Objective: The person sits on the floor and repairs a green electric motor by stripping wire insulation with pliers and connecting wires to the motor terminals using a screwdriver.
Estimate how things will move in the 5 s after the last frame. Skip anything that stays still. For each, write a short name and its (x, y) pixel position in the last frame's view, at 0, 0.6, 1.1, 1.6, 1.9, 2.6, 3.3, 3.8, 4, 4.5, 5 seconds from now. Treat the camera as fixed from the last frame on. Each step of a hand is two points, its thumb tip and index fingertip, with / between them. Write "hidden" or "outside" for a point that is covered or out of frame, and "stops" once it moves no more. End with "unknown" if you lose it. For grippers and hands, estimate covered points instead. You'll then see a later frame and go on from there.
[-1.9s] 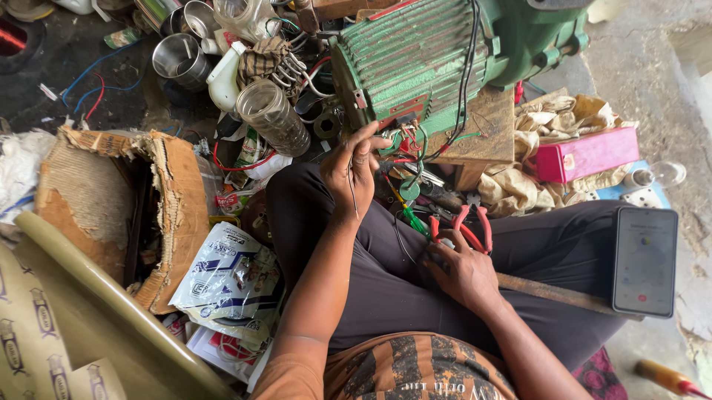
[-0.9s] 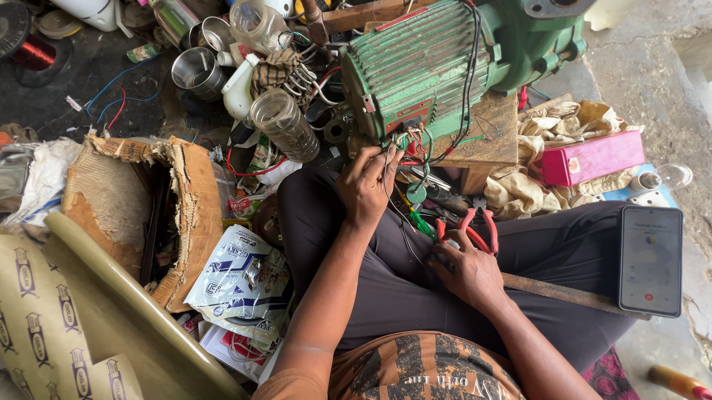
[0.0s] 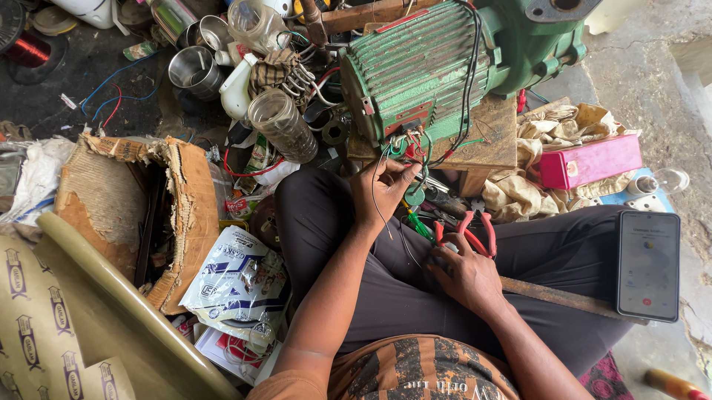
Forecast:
left hand: (417, 167)/(407, 172) (402, 155)/(396, 163) (429, 172)/(420, 176) (440, 190)/(423, 190) (421, 170)/(398, 182) (411, 171)/(408, 160) (409, 171)/(403, 164) (426, 184)/(425, 178) (426, 184)/(424, 175) (424, 188)/(417, 186) (436, 196)/(429, 195)

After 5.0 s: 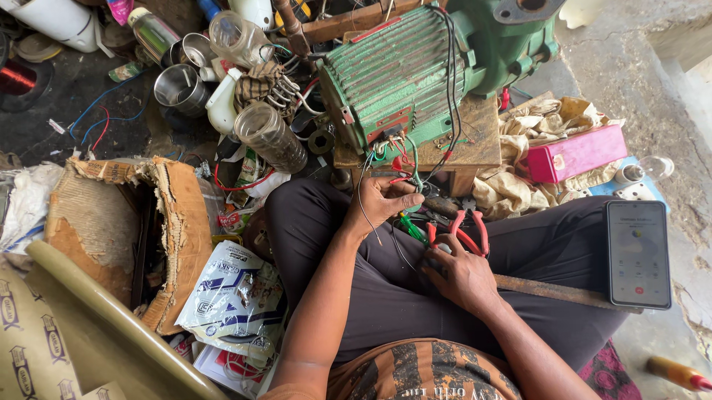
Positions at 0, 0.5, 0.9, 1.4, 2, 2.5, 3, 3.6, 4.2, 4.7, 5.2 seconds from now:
thin grey motor lead wire: (359, 194) (360, 196) (361, 197) (345, 188) (358, 169) (354, 170) (315, 171) (347, 195) (344, 193) (349, 198) (357, 187)
left hand: (420, 199)/(413, 198) (393, 166)/(381, 171) (374, 167)/(370, 162) (367, 159)/(364, 160) (378, 169)/(389, 171) (376, 162)/(366, 150) (346, 154)/(352, 163) (381, 166)/(373, 155) (386, 174)/(375, 159) (400, 188)/(388, 160) (384, 173)/(373, 159)

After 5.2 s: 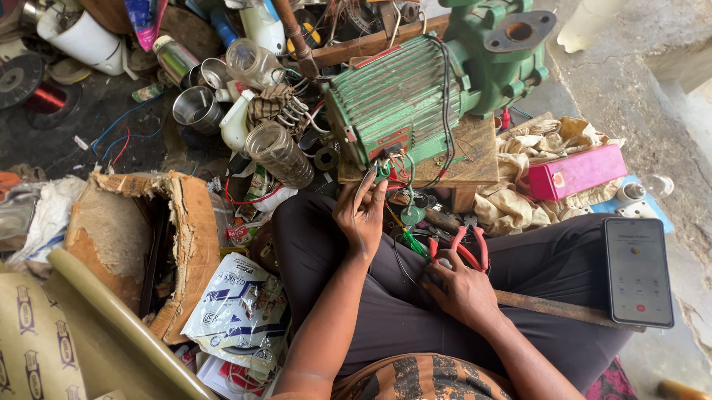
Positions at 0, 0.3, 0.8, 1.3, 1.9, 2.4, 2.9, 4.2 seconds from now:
thin grey motor lead wire: (357, 198) (357, 209) (356, 210) (347, 213) (353, 210) stops
left hand: (383, 184)/(372, 171) (402, 190)/(379, 163) (403, 189)/(381, 163) (397, 184)/(381, 162) (403, 196)/(383, 165) (407, 190)/(388, 161) (425, 200)/(385, 157) (420, 201)/(383, 158)
right hand: (427, 286)/(428, 267) (427, 286)/(429, 269) (428, 286)/(430, 268) (428, 284)/(430, 268) (426, 283)/(430, 269) (428, 283)/(431, 270) (427, 284)/(428, 268) (451, 262)/(465, 237)

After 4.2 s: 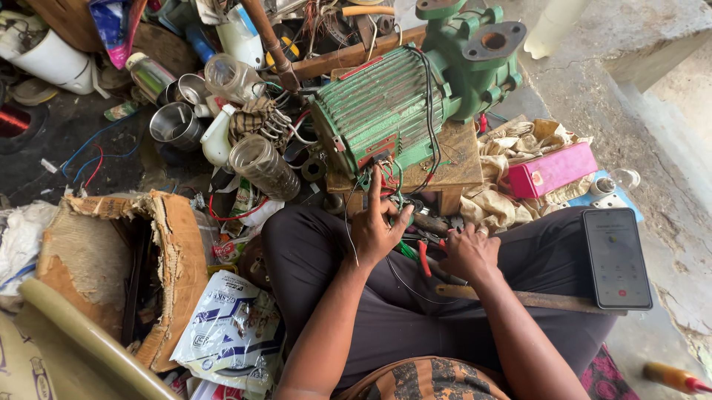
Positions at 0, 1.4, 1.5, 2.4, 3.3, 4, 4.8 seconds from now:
red-handled combination pliers: hidden (448, 290) (441, 288) (425, 194) (419, 180) (425, 191) (416, 186)
thin grey motor lead wire: (346, 216) (349, 219) (343, 219) (331, 219) (332, 202) (327, 210) (332, 214)
left hand: (410, 208)/(372, 168) (399, 196)/(376, 166) (397, 193)/(374, 167) (379, 174)/(375, 169) (386, 177)/(383, 163) stops
right hand: (441, 266)/(453, 239) (454, 344)/(438, 313) (460, 346)/(439, 310) (461, 244)/(436, 203) (450, 220)/(440, 187) (447, 240)/(436, 204) (441, 228)/(431, 197)

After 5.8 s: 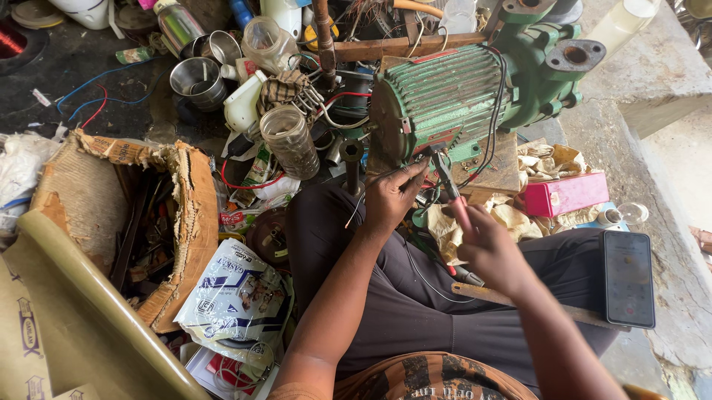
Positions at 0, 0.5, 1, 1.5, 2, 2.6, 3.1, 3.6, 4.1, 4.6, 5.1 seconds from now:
red-handled combination pliers: (452, 191) (450, 194) (460, 183) (457, 181) (450, 183) (451, 194) (433, 265) (426, 266) (423, 267) (419, 270) (417, 270)
thin grey motor lead wire: (364, 194) (368, 200) (376, 201) (372, 203) (368, 200) (366, 201) (378, 201) (386, 191) (386, 191) (382, 197) (369, 186)
left hand: (424, 171)/(425, 159) (428, 176)/(425, 156) (433, 183)/(426, 157) (432, 183)/(423, 156) (430, 182)/(421, 157) (430, 183)/(422, 158) (437, 199)/(428, 169) (429, 192)/(417, 166) (448, 217)/(425, 165) (427, 191)/(424, 172) (410, 169)/(412, 165)
right hand: (463, 247)/(450, 205) (461, 257)/(453, 204) (479, 231)/(477, 194) (476, 217)/(478, 188) (473, 242)/(457, 206) (461, 251)/(449, 212) (459, 310)/(437, 270) (444, 293)/(436, 277) (446, 297)/(434, 278) (448, 303)/(428, 279) (444, 300)/(427, 279)

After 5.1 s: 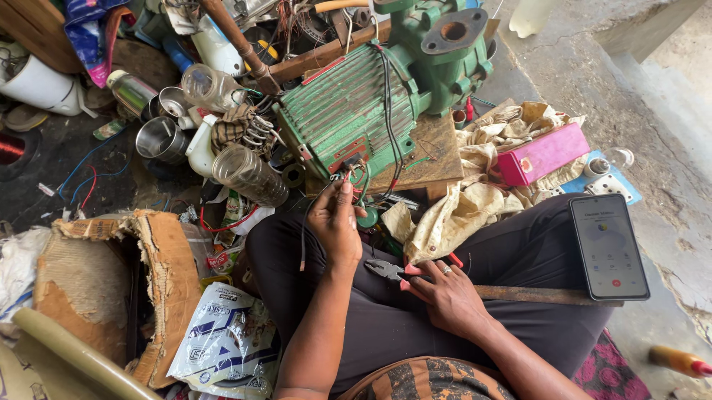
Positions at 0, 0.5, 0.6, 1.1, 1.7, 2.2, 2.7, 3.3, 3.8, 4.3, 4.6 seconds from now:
red-handled combination pliers: (397, 274) (396, 274) (397, 274) (379, 323) (380, 318) (382, 316) (373, 338) stops
thin grey motor lead wire: (306, 217) (313, 222) (307, 218) (300, 221) (316, 225) (311, 229) (317, 229) (303, 222) (323, 224) stops
left hand: (347, 187)/(350, 181) (344, 197)/(342, 188) (329, 200)/(330, 191) (298, 203)/(307, 208) (346, 192)/(343, 192) (345, 200)/(349, 198) (356, 201)/(358, 204) (340, 202)/(344, 200) (374, 204)/(365, 190) (379, 204)/(370, 200) (368, 199)/(363, 196)
right hand: (430, 300)/(408, 281) (433, 304)/(405, 283) (432, 304)/(406, 283) (419, 335)/(392, 320) (418, 331)/(387, 314) (415, 328)/(390, 312) (401, 347)/(384, 337) (400, 356)/(385, 333) (392, 348)/(384, 330) (394, 346)/(387, 329) (401, 339)/(399, 325)

